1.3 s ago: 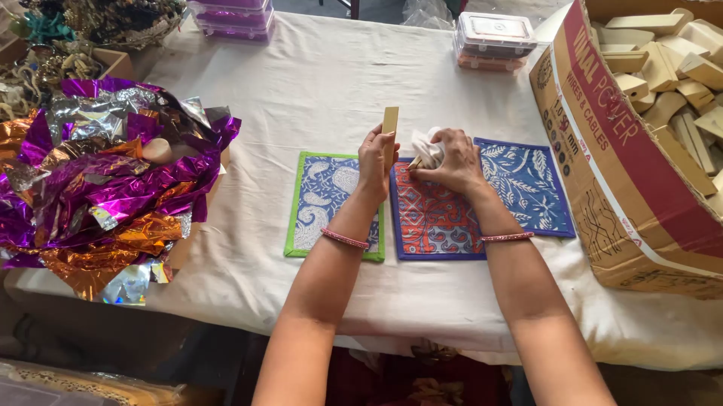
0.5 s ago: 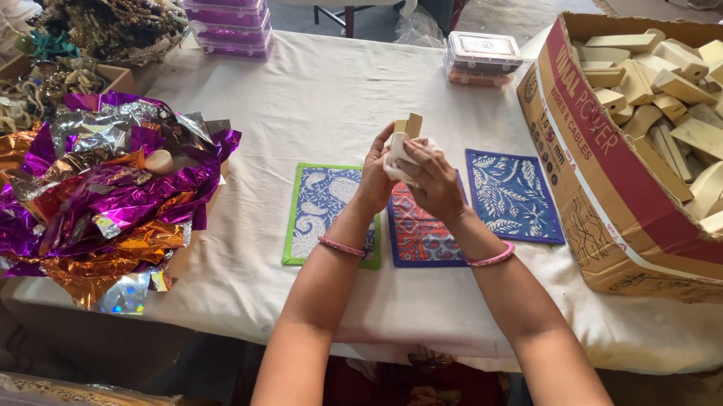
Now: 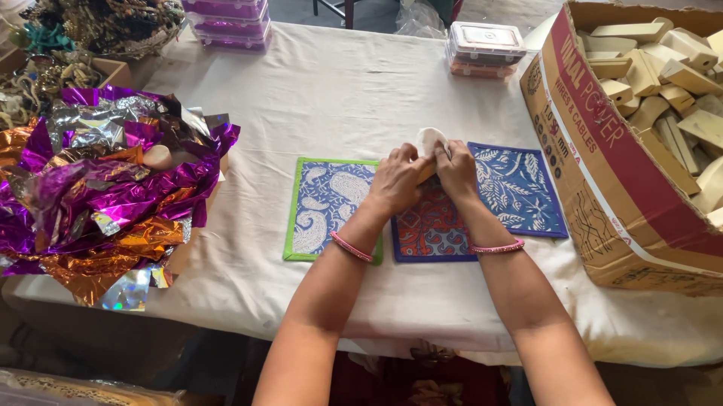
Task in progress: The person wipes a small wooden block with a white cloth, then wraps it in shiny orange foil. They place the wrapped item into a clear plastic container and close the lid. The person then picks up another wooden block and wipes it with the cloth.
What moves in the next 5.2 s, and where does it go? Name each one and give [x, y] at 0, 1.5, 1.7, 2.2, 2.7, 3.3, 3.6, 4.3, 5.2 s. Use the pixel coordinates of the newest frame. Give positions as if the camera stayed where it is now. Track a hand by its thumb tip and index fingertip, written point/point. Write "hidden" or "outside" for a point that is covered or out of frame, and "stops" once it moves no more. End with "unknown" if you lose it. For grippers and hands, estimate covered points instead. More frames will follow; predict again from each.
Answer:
pair of small wooden blocks: [427, 171] [397, 121] [413, 123] [409, 168] [403, 152] [396, 131] hidden hidden [416, 178]
white cloth: [430, 142] [391, 150] [385, 155] [411, 146] [401, 144] [380, 153] [435, 144] [391, 138] [433, 143]
left hand: [418, 186]/[433, 152] [380, 131]/[407, 124] [405, 148]/[411, 131] [413, 184]/[412, 156] [399, 132]/[414, 127] [379, 134]/[396, 121] [437, 170]/[437, 140] [392, 144]/[405, 138] [412, 153]/[425, 148]
right hand: [438, 144]/[440, 144] [385, 172]/[390, 140] [383, 174]/[389, 138] [416, 150]/[423, 145] [392, 164]/[392, 142] [380, 175]/[383, 143] [452, 133]/[440, 133] [387, 167]/[388, 143] [435, 146]/[448, 128]

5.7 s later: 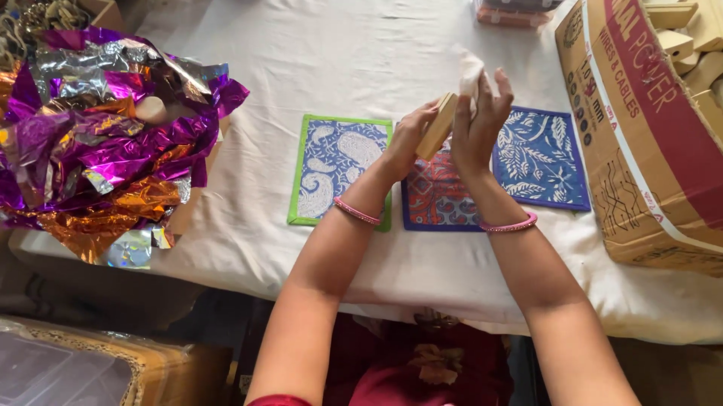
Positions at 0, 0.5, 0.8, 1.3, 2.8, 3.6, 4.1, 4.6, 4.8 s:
pair of small wooden blocks: [437, 126] [431, 141] hidden hidden [367, 163] stops
white cloth: [470, 81] [457, 83] [403, 102] [428, 115] [463, 129] stops
purple foil sheet: [136, 151] [136, 151] [136, 151] [136, 151] [136, 151] [61, 145] [91, 157] [116, 153] [120, 146]
left hand: [433, 111]/[449, 98] [433, 112]/[451, 99] [397, 94]/[427, 87] [435, 150]/[424, 118] [79, 109]/[47, 92] [55, 148]/[32, 146] [62, 151]/[52, 146] [99, 147]/[94, 143] [105, 146]/[89, 143]
right hand: [455, 98]/[476, 70] [459, 103]/[468, 74] [399, 144]/[403, 112] [434, 119]/[439, 111] [306, 156]/[308, 154] [46, 149]/[43, 145] [77, 162]/[65, 156] [123, 153]/[105, 148] [121, 141]/[105, 133]

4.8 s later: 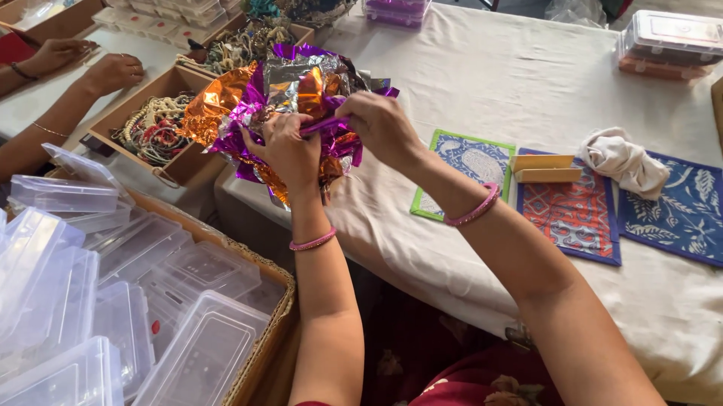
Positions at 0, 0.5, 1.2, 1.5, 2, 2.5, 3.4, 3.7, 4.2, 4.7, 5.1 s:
pair of small wooden blocks: [546, 168] [546, 168] [546, 168] [546, 168] [546, 168] [546, 168] [547, 168] [569, 154] [570, 143] [555, 161] [545, 164]
orange foil sheet with silver back: [307, 88] [307, 88] [297, 77] [297, 79] [307, 87] [433, 90] [529, 119] [515, 123] [557, 127] [533, 137] [534, 152]
purple foil sheet: [325, 126] [334, 124] [342, 145] [345, 145] [339, 134] [336, 129] [309, 121] stops
left hand: [318, 125]/[311, 120] [309, 120]/[308, 108] [340, 126]/[319, 114] [336, 135]/[328, 129] [318, 133]/[321, 123] [352, 126]/[313, 107] [508, 130]/[508, 126] [500, 139]/[500, 134] [527, 176]/[550, 167] [528, 193]/[517, 169] [513, 206]/[514, 130]
right hand: [347, 119]/[342, 112] [361, 115]/[356, 109] [296, 98]/[293, 64] [278, 99]/[279, 68] [305, 58]/[305, 52] [490, 92]/[499, 86] [547, 190]/[573, 139] [564, 177]/[582, 156] [564, 167]/[576, 150] [564, 174]/[566, 161] [542, 179]/[562, 155]

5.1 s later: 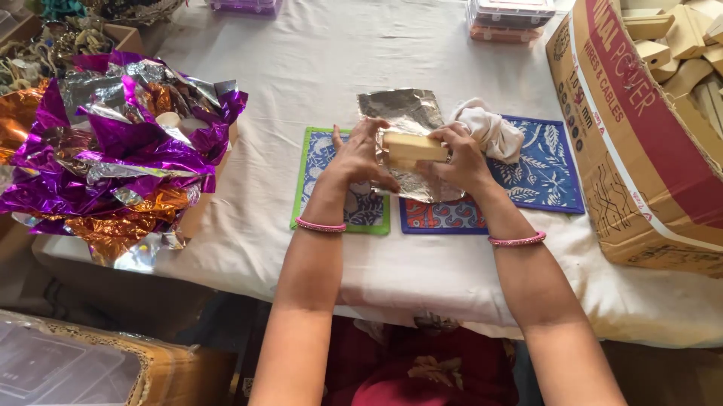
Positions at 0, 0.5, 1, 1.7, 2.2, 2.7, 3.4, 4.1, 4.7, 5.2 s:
pair of small wooden blocks: [416, 148] [411, 149] [416, 156] [416, 162] [414, 163] [416, 152] hidden hidden hidden hidden
orange foil sheet with silver back: [404, 138] [406, 141] [411, 135] [408, 134] [409, 134] [413, 119] [418, 133] [414, 140] [411, 142] [412, 146]
left hand: [399, 194]/[385, 118] [400, 171]/[397, 139] [407, 176]/[404, 147] [410, 183]/[405, 152] [408, 182]/[401, 153] [419, 179]/[408, 159] [400, 164]/[397, 151] [391, 159]/[380, 145] [399, 161]/[385, 142] [394, 158]/[382, 152]
right hand: [418, 162]/[431, 135] [422, 174]/[428, 126] [427, 162]/[433, 136] [449, 209]/[446, 181] [445, 206]/[448, 194] [443, 159]/[446, 157] [432, 161]/[444, 152] stops

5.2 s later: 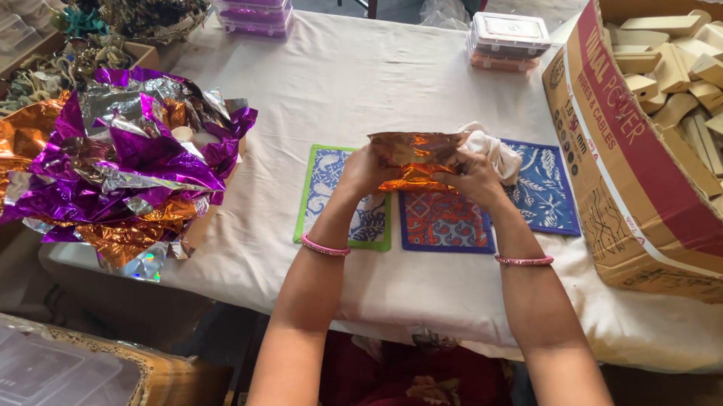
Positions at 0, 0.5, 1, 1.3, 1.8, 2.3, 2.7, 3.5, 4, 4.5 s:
orange foil sheet with silver back: [416, 162] [421, 147] [420, 161] [420, 155] [416, 153] [417, 148] [419, 159] [418, 165] [424, 166] [431, 164]
left hand: [398, 174]/[386, 167] [398, 167]/[393, 160] [401, 165]/[393, 164] [403, 165]/[401, 164] [399, 165]/[397, 163] [401, 167]/[400, 165] [400, 173]/[399, 161] [405, 180]/[417, 167] [402, 187]/[402, 178] [411, 189]/[417, 165]
right hand: [434, 179]/[443, 172] [433, 177]/[444, 173] [445, 167]/[446, 165] [443, 164]/[440, 163] [406, 184]/[413, 180] [423, 194]/[418, 166] [417, 207]/[419, 176] [426, 163]/[425, 155] [421, 187]/[427, 163] [466, 155]/[502, 139]

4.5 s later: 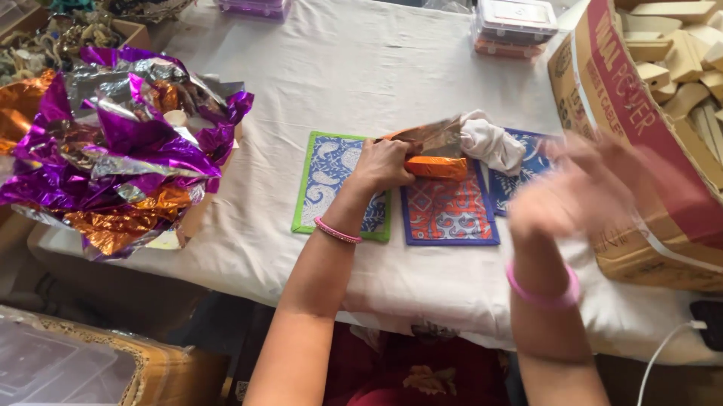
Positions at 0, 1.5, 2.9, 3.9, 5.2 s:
orange foil sheet with silver back: [432, 151] [418, 140] [418, 150] [427, 146] [420, 141]
left hand: [411, 176]/[417, 152] [428, 156]/[410, 149] [423, 169]/[410, 151] [426, 154]/[415, 147] [424, 160]/[377, 90]
right hand: [470, 141]/[507, 123] [423, 154]/[418, 148] [427, 146]/[419, 146] [443, 144]/[454, 136] [429, 151]/[436, 147]

